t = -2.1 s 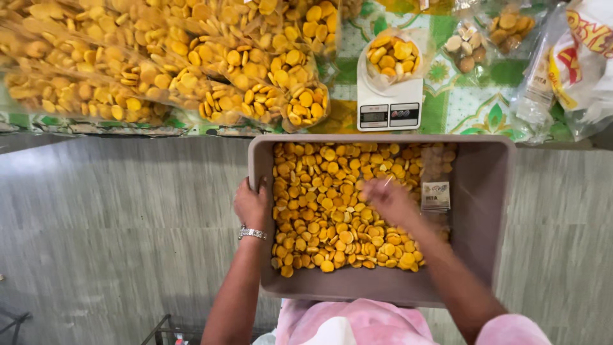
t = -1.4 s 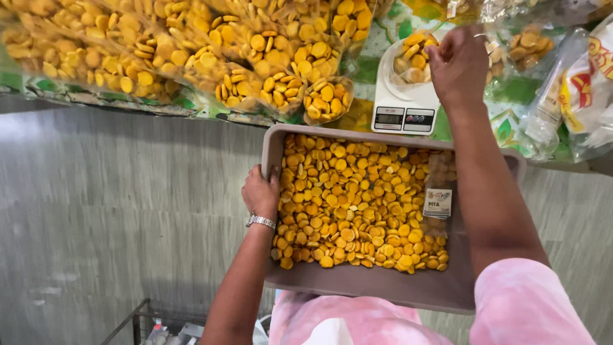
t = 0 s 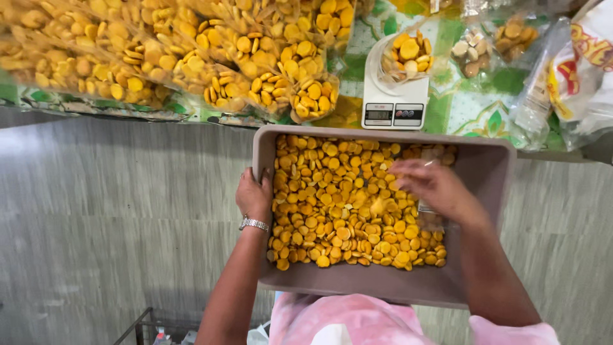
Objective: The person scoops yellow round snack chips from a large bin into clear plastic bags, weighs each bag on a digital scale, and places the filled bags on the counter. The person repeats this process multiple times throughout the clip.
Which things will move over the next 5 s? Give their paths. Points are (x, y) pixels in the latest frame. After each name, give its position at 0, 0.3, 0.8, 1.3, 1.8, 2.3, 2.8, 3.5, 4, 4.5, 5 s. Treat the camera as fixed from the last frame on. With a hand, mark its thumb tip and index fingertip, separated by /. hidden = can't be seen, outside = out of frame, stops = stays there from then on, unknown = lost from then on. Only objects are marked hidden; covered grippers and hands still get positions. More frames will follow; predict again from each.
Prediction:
clear plastic bag of yellow chips: (407, 56) (407, 56) (407, 56) (407, 56) (407, 56) (407, 56) (398, 56) outside hidden hidden hidden
clear plastic bag with PITA label: (434, 192) (434, 192) (434, 192) (434, 192) (434, 192) (434, 192) (434, 192) (434, 192) (434, 192) (434, 182) (439, 179)
left hand: (266, 169)/(255, 172) (265, 171)/(253, 174) (266, 170)/(253, 174) (265, 171)/(252, 174) (262, 172)/(249, 176) (264, 171)/(251, 175) (271, 172)/(258, 171) (285, 177)/(277, 173) (282, 179)/(274, 177) (266, 169)/(249, 163) (250, 181)/(228, 173)
right hand: (403, 180)/(396, 168) (457, 86)/(453, 77) (392, 82)/(393, 56) (439, 54)/(440, 27) (447, 40)/(448, 31) (418, 173)/(407, 147) (430, 56)/(430, 53) (314, 7)/(325, 7) (369, 71)/(377, 68) (422, 203)/(440, 202) (443, 199)/(444, 197)

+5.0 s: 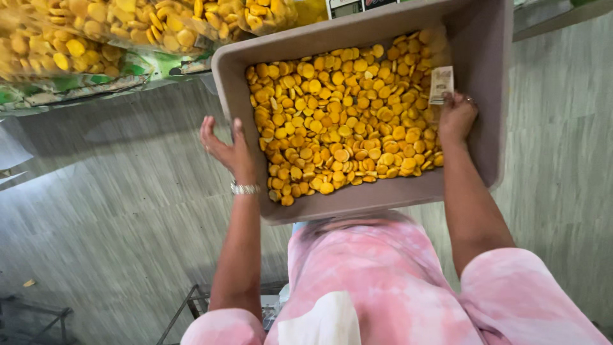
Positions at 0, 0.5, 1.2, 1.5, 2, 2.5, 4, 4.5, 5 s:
clear plastic bag with PITA label: (441, 73) (422, 76) (346, 188) (342, 187) (343, 172) (345, 184) (325, 137) (362, 145) (350, 169)
left hand: (238, 122)/(213, 119) (329, 143)/(306, 127) (295, 145)/(307, 161) (292, 145)/(306, 165) (317, 151)/(321, 155) (333, 171)/(340, 166) (301, 157)/(299, 135) (400, 207)/(413, 180) (305, 128)/(322, 124)
right hand: (448, 94)/(450, 92) (435, 124)/(433, 117) (313, 151)/(324, 157) (307, 157)/(312, 159) (336, 132)/(348, 142) (335, 154)/(348, 161) (357, 135)/(352, 131) (335, 140)/(323, 122) (329, 184)/(320, 173)

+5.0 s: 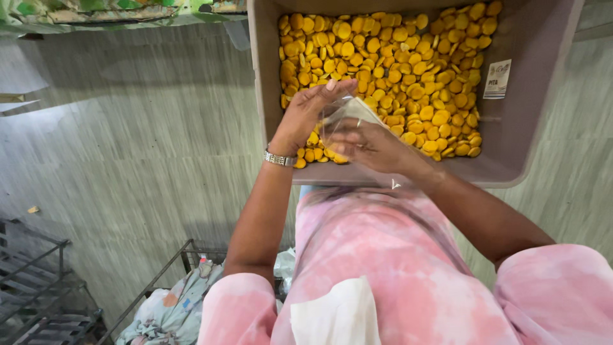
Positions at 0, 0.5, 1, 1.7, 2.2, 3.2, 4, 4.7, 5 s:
clear plastic bag with PITA label: (369, 139) (383, 130) (373, 154) (354, 150) (274, 77) (250, 84) (239, 93) stops
left hand: (332, 86)/(350, 87) (338, 112)/(343, 80) (328, 107)/(342, 99) (315, 123)/(320, 96) (227, 91)/(267, 77) (225, 99)/(267, 85) (219, 102)/(260, 83) (218, 104)/(258, 86) (219, 103)/(257, 88)
right hand: (344, 152)/(337, 140) (363, 119)/(346, 104) (354, 135)/(335, 134) (319, 125)/(304, 126) (371, 68)/(355, 71) (371, 86)/(363, 85) (359, 57)/(354, 48) (348, 55)/(351, 37) (361, 65)/(370, 57)

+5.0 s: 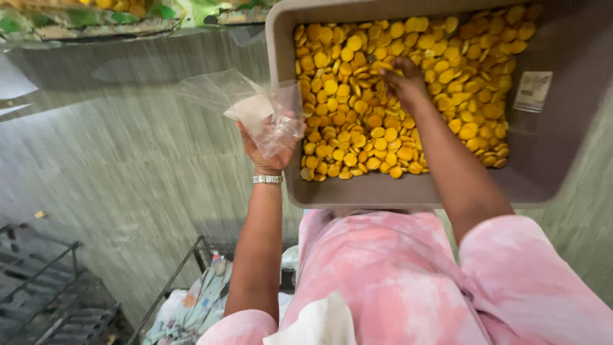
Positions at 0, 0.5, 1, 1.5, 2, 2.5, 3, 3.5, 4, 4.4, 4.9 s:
clear plastic bag with PITA label: (251, 110) (243, 94) (244, 93) (368, 127) (356, 118) (350, 111) (347, 119) (340, 104) (325, 88) (318, 73) (317, 76)
left hand: (235, 125)/(274, 105) (231, 119)/(269, 106) (231, 117)/(270, 93) (336, 150)/(329, 112) (350, 163)/(313, 109) (350, 135)/(340, 120) (322, 125)/(324, 116) (330, 126)/(316, 116) (294, 134)/(302, 106) (288, 121)/(290, 98) (289, 120)/(288, 96)
right hand: (381, 70)/(390, 60) (488, 134)/(475, 128) outside (402, 134)/(392, 116) (396, 115)/(387, 104) (370, 105)/(361, 88) (359, 118)/(341, 107) (336, 120)/(323, 93) (389, 74)/(391, 59) (355, 125)/(362, 115) (340, 123)/(335, 136)

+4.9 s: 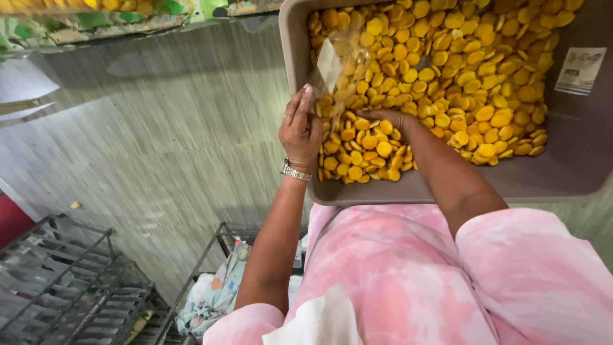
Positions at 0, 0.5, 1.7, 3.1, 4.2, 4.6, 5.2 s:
clear plastic bag with PITA label: (338, 65) (337, 87) (370, 120) (347, 104) (385, 113) (335, 116) (355, 108)
left hand: (309, 113)/(309, 89) (309, 131)/(304, 95) (352, 147)/(347, 107) (313, 133)/(310, 109) (362, 138)/(366, 96) (313, 153)/(298, 112) (349, 142)/(326, 96)
right hand: (360, 110)/(355, 123) (378, 119)/(355, 128) (501, 70)/(507, 63) (400, 111)/(383, 123) (456, 109)/(429, 90) (412, 69)/(427, 43) (389, 148)/(388, 121)

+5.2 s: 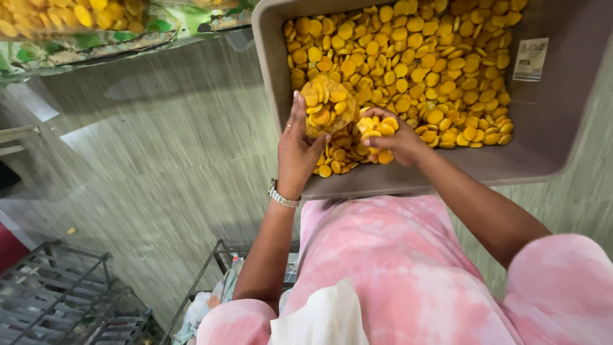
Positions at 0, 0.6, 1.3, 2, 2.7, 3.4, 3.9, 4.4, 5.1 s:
clear plastic bag with PITA label: (328, 103) (327, 110) (324, 129) (320, 112) (329, 109) (335, 106) (346, 118) (406, 99) (416, 65)
left hand: (326, 136)/(299, 92) (311, 143)/(298, 101) (303, 155)/(294, 115) (306, 138)/(287, 98) (317, 135)/(304, 94) (332, 140)/(325, 99) (334, 139)/(324, 98) (371, 121)/(384, 86) (393, 85)/(403, 51)
right hand: (366, 142)/(364, 118) (406, 90)/(400, 90) (410, 97)/(415, 82) (410, 120)/(405, 116) outside (341, 128)/(338, 118) (408, 119)/(413, 99) (449, 108)/(434, 85) (435, 72)/(426, 61)

